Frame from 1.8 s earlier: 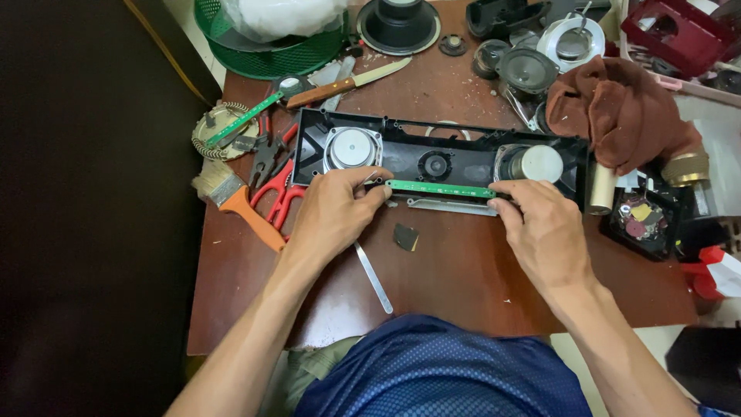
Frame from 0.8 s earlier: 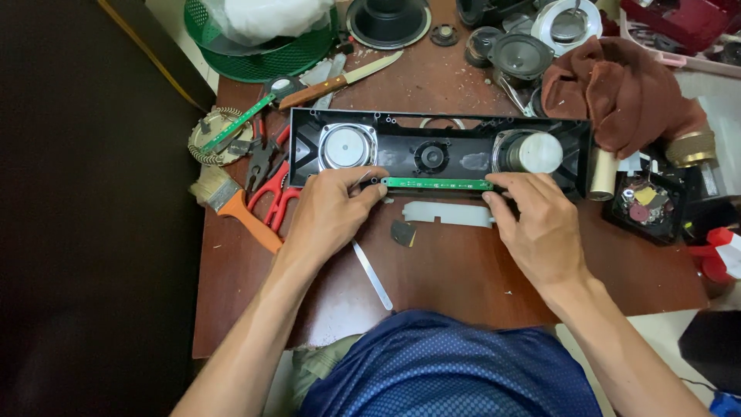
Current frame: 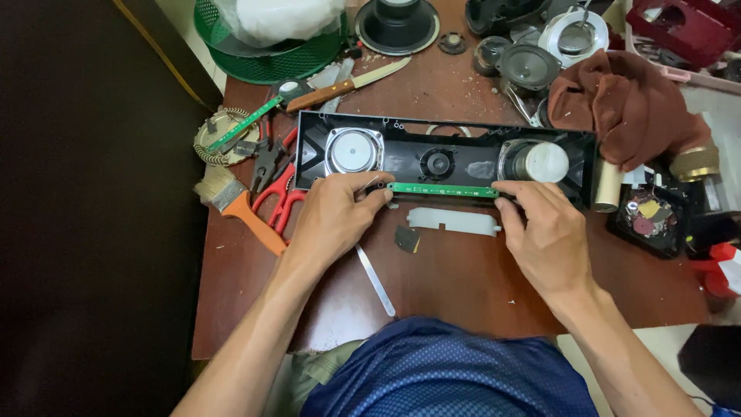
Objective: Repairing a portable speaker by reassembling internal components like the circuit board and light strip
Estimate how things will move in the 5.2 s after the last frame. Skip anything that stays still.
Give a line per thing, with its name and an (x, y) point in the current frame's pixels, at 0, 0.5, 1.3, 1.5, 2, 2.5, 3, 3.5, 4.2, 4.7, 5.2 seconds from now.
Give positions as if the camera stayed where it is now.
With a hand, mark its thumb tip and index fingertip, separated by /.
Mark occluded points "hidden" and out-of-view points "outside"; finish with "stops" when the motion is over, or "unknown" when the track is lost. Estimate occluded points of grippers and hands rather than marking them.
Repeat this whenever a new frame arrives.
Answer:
green and tan LED circuit strip: (443, 190) (442, 190) (444, 182) (445, 178) (442, 187) (441, 188) (439, 190) (438, 189) (442, 187) (432, 172) (450, 193)
small red-handled screwdriver: hidden hidden hidden hidden hidden hidden hidden hidden (369, 178) (369, 181) (369, 200)
right hand: (503, 199)/(496, 185) (502, 197)/(496, 185) (512, 181)/(498, 173) (514, 175)/(503, 169) (502, 194)/(494, 186) (496, 201)/(497, 191) (499, 198)/(492, 189) (497, 199)/(492, 189) (497, 198)/(495, 185) (491, 196)/(493, 182) (509, 204)/(507, 199)

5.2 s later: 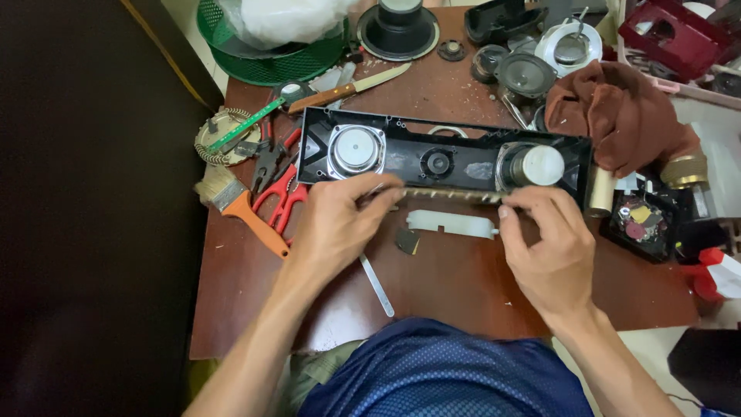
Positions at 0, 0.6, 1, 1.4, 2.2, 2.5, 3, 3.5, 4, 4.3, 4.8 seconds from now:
green and tan LED circuit strip: (452, 195) (430, 273) stops
white plastic light diffuser: (450, 224) (448, 224) (443, 232) (441, 219) (439, 204) (444, 204) (444, 195) (444, 193) (444, 187) stops
small red-handled screwdriver: (373, 201) (373, 224) (390, 210) (388, 213) (382, 204) (388, 208) (396, 198) (400, 199) (408, 198) (407, 192) (393, 185)
left hand: (395, 197)/(403, 186) (387, 244)/(393, 239) (406, 224)/(412, 210) (401, 227)/(405, 199) (405, 208)/(402, 186) (410, 214)/(407, 193) (412, 202)/(406, 176) (412, 197)/(409, 176) (412, 195)/(413, 177) (408, 193)/(409, 176) (397, 189)/(394, 176)
right hand: (508, 207)/(507, 202) (487, 240)/(483, 216) (479, 245)/(477, 230) (481, 233)/(473, 221) (475, 224)/(473, 207) (480, 215)/(478, 197) (485, 206)/(480, 195) (480, 198)/(475, 193) (480, 194)/(473, 189) (477, 194)/(473, 183) (482, 197)/(478, 184)

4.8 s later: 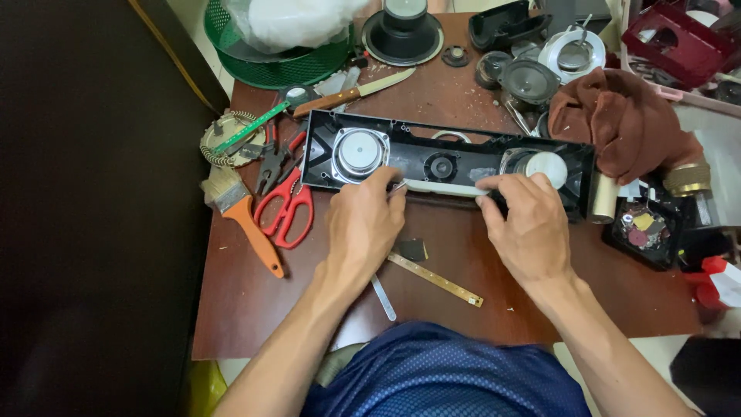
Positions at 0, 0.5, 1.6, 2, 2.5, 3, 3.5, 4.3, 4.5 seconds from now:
white plastic light diffuser: (446, 189) (446, 188) (443, 189) (444, 189) (444, 189) (444, 189) (445, 184) (452, 174) (448, 176)
small red-handled screwdriver: (396, 188) (389, 186) (386, 185) (389, 186) (388, 183) (387, 181) (388, 177) (416, 196) (411, 193)
left hand: (400, 192)/(398, 179) (393, 197)/(399, 178) (399, 197)/(406, 182) (400, 192)/(407, 178) (400, 190)/(404, 183) (400, 192)/(404, 184) (400, 184)/(408, 184) (446, 196)/(448, 194) (449, 197)/(447, 192)
right hand: (484, 201)/(480, 188) (483, 200)/(479, 187) (483, 200)/(478, 187) (479, 201)/(475, 187) (482, 196)/(475, 186) (481, 199)/(477, 186) (489, 186)/(491, 180) (489, 188)/(482, 192) (466, 205)/(451, 208)

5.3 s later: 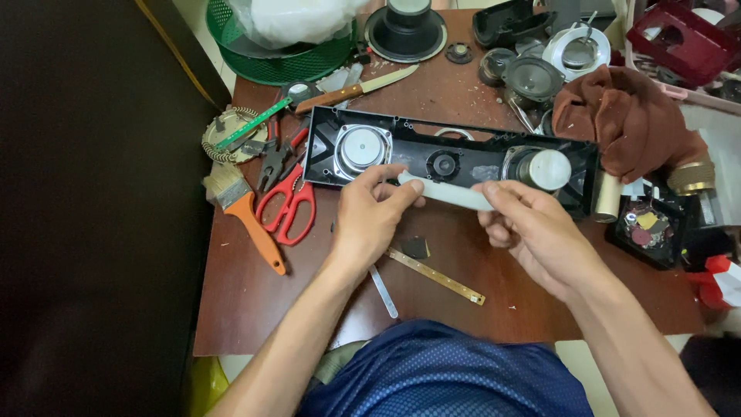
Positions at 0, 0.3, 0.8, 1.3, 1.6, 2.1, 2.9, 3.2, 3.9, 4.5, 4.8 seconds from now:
small red-handled screwdriver: (388, 176) (380, 170) (387, 181) (394, 188) (404, 203) (405, 194) (412, 194) (401, 185) (413, 193) (417, 191) (420, 190)
left hand: (420, 187)/(411, 171) (416, 181)/(412, 180) (402, 191)/(406, 175) (409, 199)/(414, 188) (410, 207)/(413, 195) (412, 198)/(410, 196) (434, 208)/(426, 200) (408, 197)/(412, 187) (409, 193)/(415, 197) stops
right hand: (486, 185)/(470, 192) (484, 195)/(485, 169) (482, 194)/(479, 171) (482, 212)/(483, 185) (481, 222)/(483, 208) (489, 204)/(492, 182) (479, 216)/(468, 196) (480, 209)/(472, 195) (481, 202)/(476, 198) (481, 198)/(477, 194) (480, 195)/(480, 194)

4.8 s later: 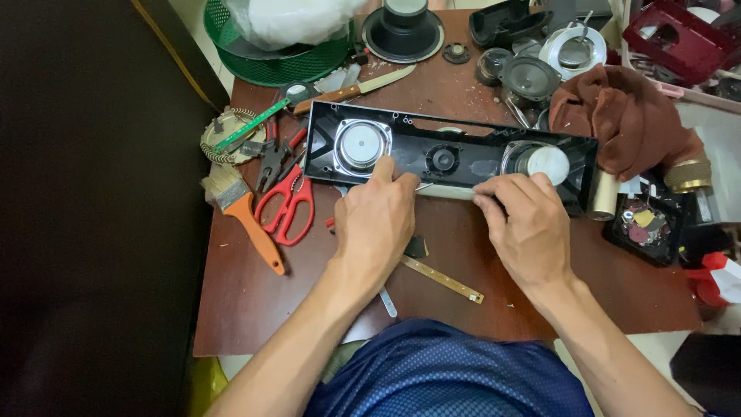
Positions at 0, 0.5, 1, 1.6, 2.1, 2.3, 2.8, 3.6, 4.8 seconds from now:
white plastic light diffuser: (446, 192) (436, 217) (440, 213) (444, 195) (448, 199) (446, 196) (445, 190) (447, 189) (433, 188)
small red-handled screwdriver: (418, 189) (404, 207) (403, 205) (402, 203) (422, 209) (426, 212) (427, 216) (427, 215) (391, 191)
left hand: (409, 191)/(410, 195) (398, 218)/(403, 187) (412, 222)/(390, 188) (420, 207)/(411, 182) (420, 209)/(421, 195) (422, 208)/(427, 194) (421, 212)/(422, 185) (422, 214)/(425, 187) (394, 201)/(391, 174)
right hand: (478, 194)/(477, 193) (473, 227)/(462, 215) (491, 220)/(476, 208) (501, 202)/(485, 202) (477, 210)/(477, 191) (483, 209)/(478, 200) (483, 199)/(474, 194) (471, 197)/(472, 197) (446, 196)/(445, 189)

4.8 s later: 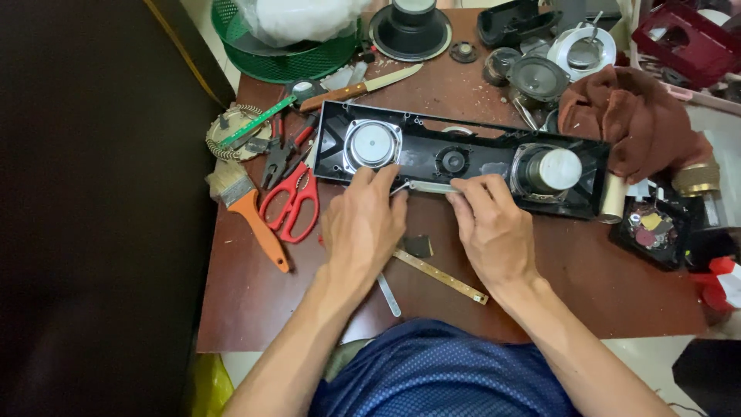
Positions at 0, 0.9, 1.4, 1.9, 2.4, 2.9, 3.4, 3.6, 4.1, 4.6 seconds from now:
white plastic light diffuser: (439, 188) (441, 187) (441, 184) (443, 184) (444, 182) (441, 181) (457, 187) (458, 191) (459, 192) (465, 192)
small red-handled screwdriver: (397, 190) (404, 186) (405, 184) (406, 182) (405, 182) (405, 182) (403, 183) (410, 188) (428, 196) (437, 198)
left hand: (400, 199)/(397, 172) (407, 195)/(407, 175) (408, 189)/(409, 178) (410, 186)/(408, 180) (409, 187)/(412, 178) (408, 187)/(409, 180) (406, 189)/(408, 177) (404, 192)/(418, 175) (441, 201)/(431, 181) (451, 201)/(440, 189)
right hand: (452, 195)/(451, 189) (453, 196)/(456, 190) (452, 192)/(460, 187) (456, 192)/(459, 186) (454, 187)/(455, 182) (455, 182)/(448, 180) (521, 201)/(535, 186) (527, 193)/(539, 169) (510, 207)/(515, 191) (508, 204)/(519, 192)

